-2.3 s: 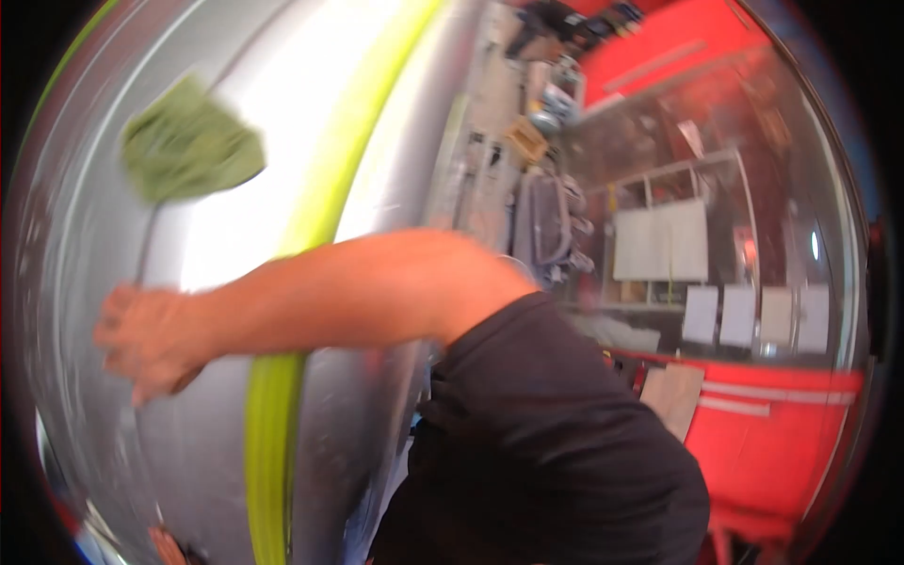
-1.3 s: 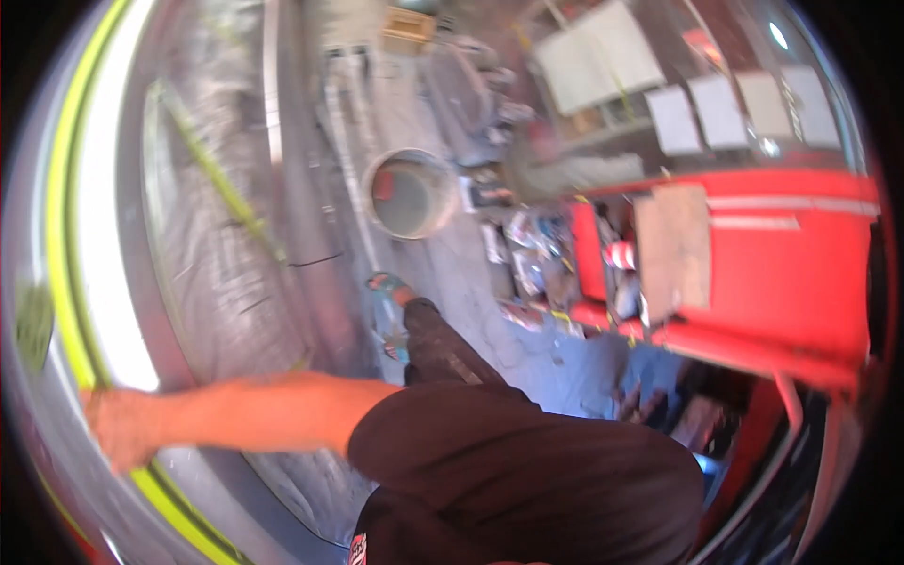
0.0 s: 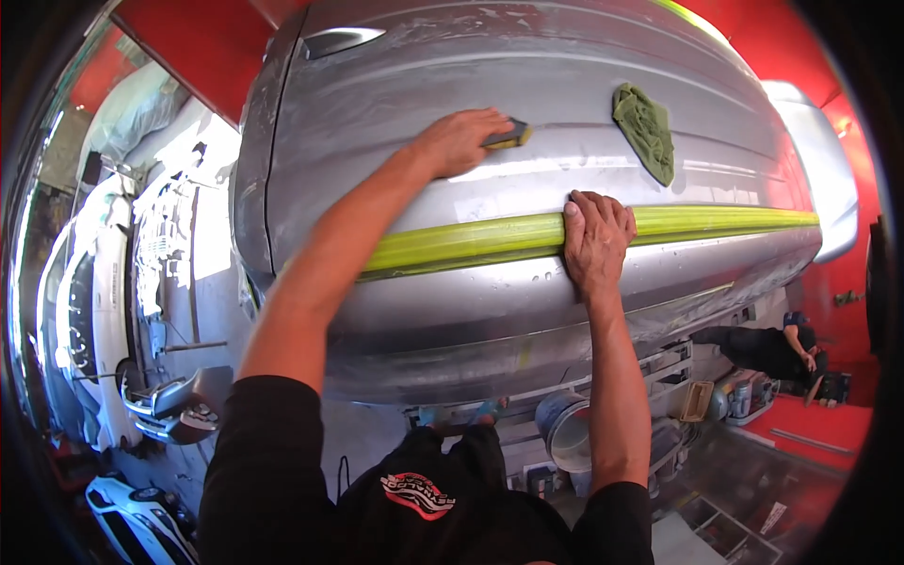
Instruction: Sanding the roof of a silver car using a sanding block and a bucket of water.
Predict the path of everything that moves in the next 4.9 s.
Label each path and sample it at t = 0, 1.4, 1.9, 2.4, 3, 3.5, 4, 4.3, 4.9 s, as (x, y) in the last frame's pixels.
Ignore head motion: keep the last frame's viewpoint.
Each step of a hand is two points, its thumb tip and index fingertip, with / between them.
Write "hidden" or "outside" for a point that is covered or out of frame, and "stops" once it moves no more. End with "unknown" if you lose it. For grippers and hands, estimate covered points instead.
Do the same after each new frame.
yellow sanding block wrapped in dark sandpaper: (506, 134) (373, 135) (340, 122) (331, 105) (336, 98) (312, 103) (300, 112) (326, 139) (376, 136)
left hand: (480, 146)/(500, 125) (365, 147)/(370, 123) (337, 139)/(334, 116) (325, 121)/(324, 102) (328, 114)/(331, 100) (309, 117)/(307, 106) (300, 129)/(299, 120) (321, 151)/(324, 126) (373, 149)/(388, 123)

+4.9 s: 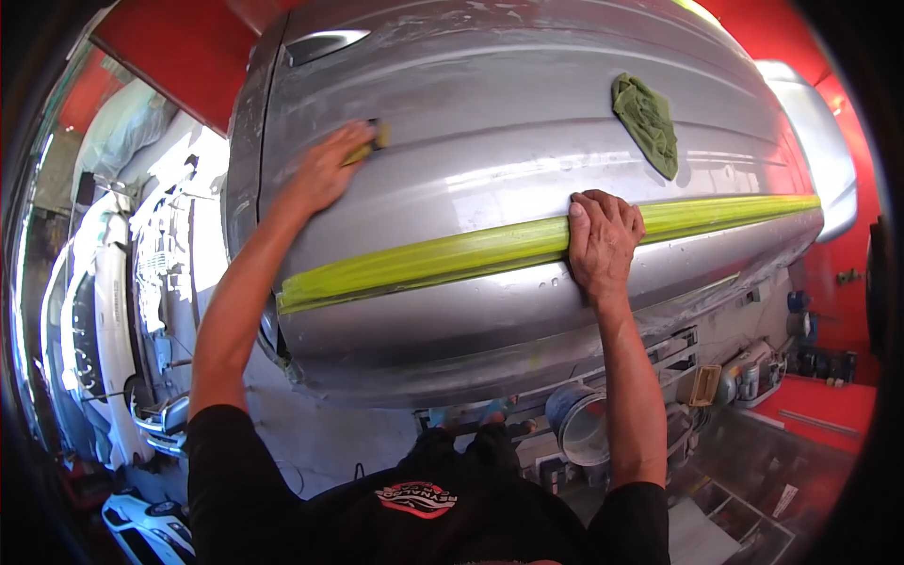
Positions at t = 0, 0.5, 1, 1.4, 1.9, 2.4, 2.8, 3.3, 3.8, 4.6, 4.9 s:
yellow sanding block wrapped in dark sandpaper: (367, 143) (337, 161) (330, 175) (483, 141) (423, 118) (411, 122) (377, 96) (377, 115) (367, 127) (414, 85) (427, 139)
left hand: (364, 156)/(378, 128) (336, 170)/(346, 147) (337, 182)/(350, 157) (458, 151)/(478, 131) (414, 133)/(418, 109) (397, 134)/(400, 111) (376, 111)/(376, 90) (363, 131)/(364, 108) (353, 138)/(354, 115) (407, 96)/(413, 75) (416, 142)/(425, 120)

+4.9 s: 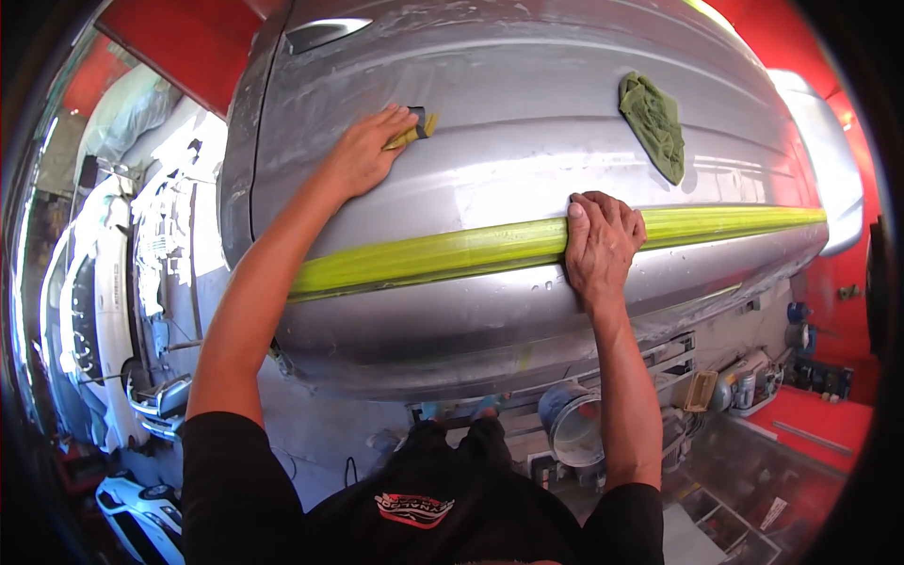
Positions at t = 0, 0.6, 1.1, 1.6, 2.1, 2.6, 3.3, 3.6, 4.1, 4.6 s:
yellow sanding block wrapped in dark sandpaper: (412, 129) (427, 80) (423, 72) (397, 66) (380, 68) (363, 68) (379, 125) (372, 68) (396, 137) (324, 92)
left hand: (401, 132)/(411, 109) (418, 94)/(428, 70) (423, 83)/(428, 64) (390, 80)/(393, 60) (380, 82)/(380, 60) (360, 85)/(362, 66) (371, 132)/(372, 107) (364, 82)/(366, 61) (387, 155)/(392, 130) (331, 96)/(329, 75)
right hand: (573, 209)/(574, 200) (559, 203)/(563, 193) (558, 204)/(562, 195) (555, 201)/(558, 191) (561, 204)/(562, 195) (559, 205)/(562, 195) (582, 208)/(581, 198) (571, 197)/(569, 189) (621, 257)/(644, 231) (552, 541)/(561, 555)

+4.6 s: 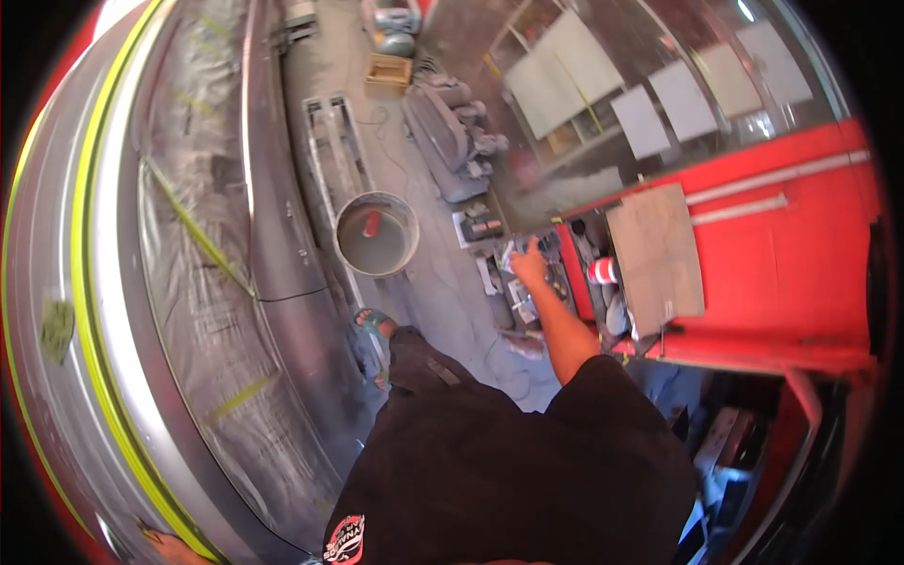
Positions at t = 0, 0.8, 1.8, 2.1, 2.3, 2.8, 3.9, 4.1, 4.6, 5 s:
yellow sanding block wrapped in dark sandpaper: (145, 528) (134, 471) (377, 277) (370, 287) (373, 290) (395, 302) (400, 303) (395, 305) (396, 297) (412, 294)
left hand: (145, 525)/(136, 526) (160, 496)/(143, 487) (138, 479)/(126, 479) (136, 492)/(128, 491) (133, 489)/(127, 486) (129, 483)/(122, 479) (128, 478)/(122, 478) (127, 484)/(123, 484) (123, 485)/(119, 485) (126, 478)/(104, 473)
right hand: (512, 254)/(536, 235) (310, 305)/(287, 283) (380, 287)/(366, 278) (382, 283)/(369, 277) (385, 291)/(375, 286) (407, 304)/(398, 296) (405, 304)/(400, 297) (404, 305)/(399, 300) (406, 298)/(399, 295) (419, 298)/(416, 292)

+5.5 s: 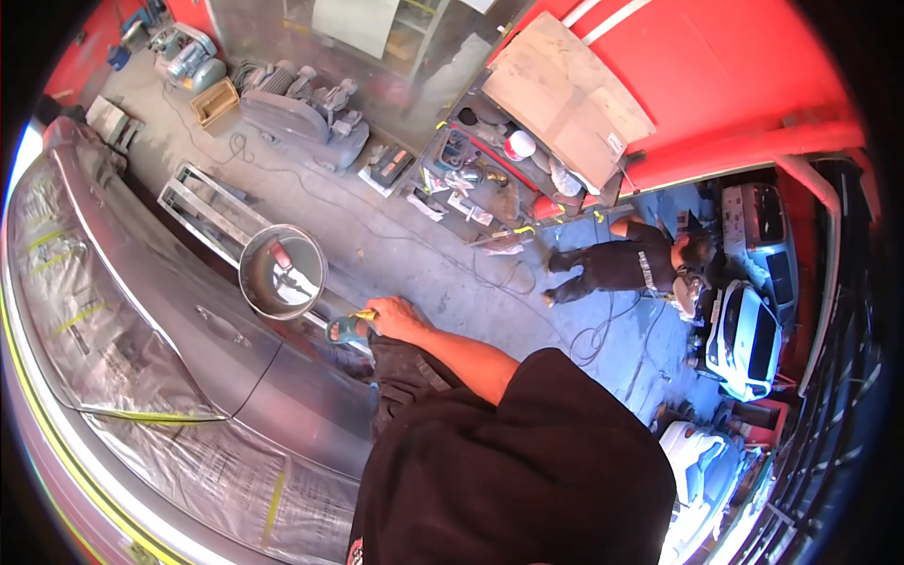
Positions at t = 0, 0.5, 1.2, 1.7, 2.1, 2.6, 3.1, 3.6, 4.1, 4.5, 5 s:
yellow sanding block wrapped in dark sandpaper: (363, 316) (360, 311) (481, 185) (390, 272) (345, 313) (333, 317) (338, 330) (341, 295) (304, 269) (319, 276) (317, 278)
right hand: (370, 317)/(368, 312) (366, 311)/(361, 308) (466, 198)/(493, 176) (389, 278)/(393, 275) (348, 325)/(347, 313) (343, 325)/(339, 317) (342, 340)/(340, 333) (340, 306)/(343, 292) (302, 273)/(302, 273) (317, 274)/(318, 271) (317, 279)/(319, 275)

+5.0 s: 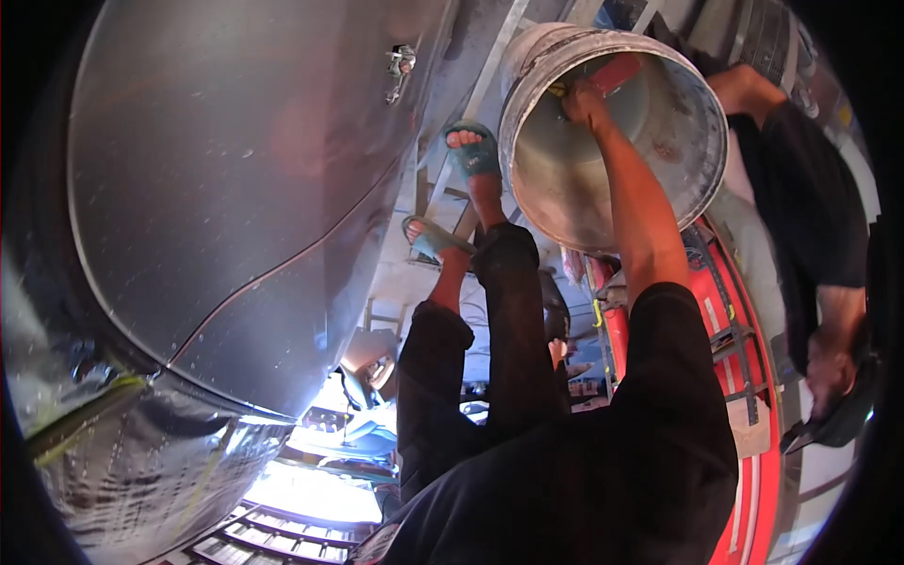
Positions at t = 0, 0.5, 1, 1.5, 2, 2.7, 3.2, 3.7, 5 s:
yellow sanding block wrapped in dark sandpaper: (562, 93) (595, 128) hidden hidden hidden (61, 465) (120, 463) (104, 463) (105, 444)
left hand: (69, 424)/(51, 415) (96, 450)/(79, 445) (102, 499)/(94, 480) unknown
right hand: (561, 96)/(567, 95) (604, 109)/(594, 106) unknown

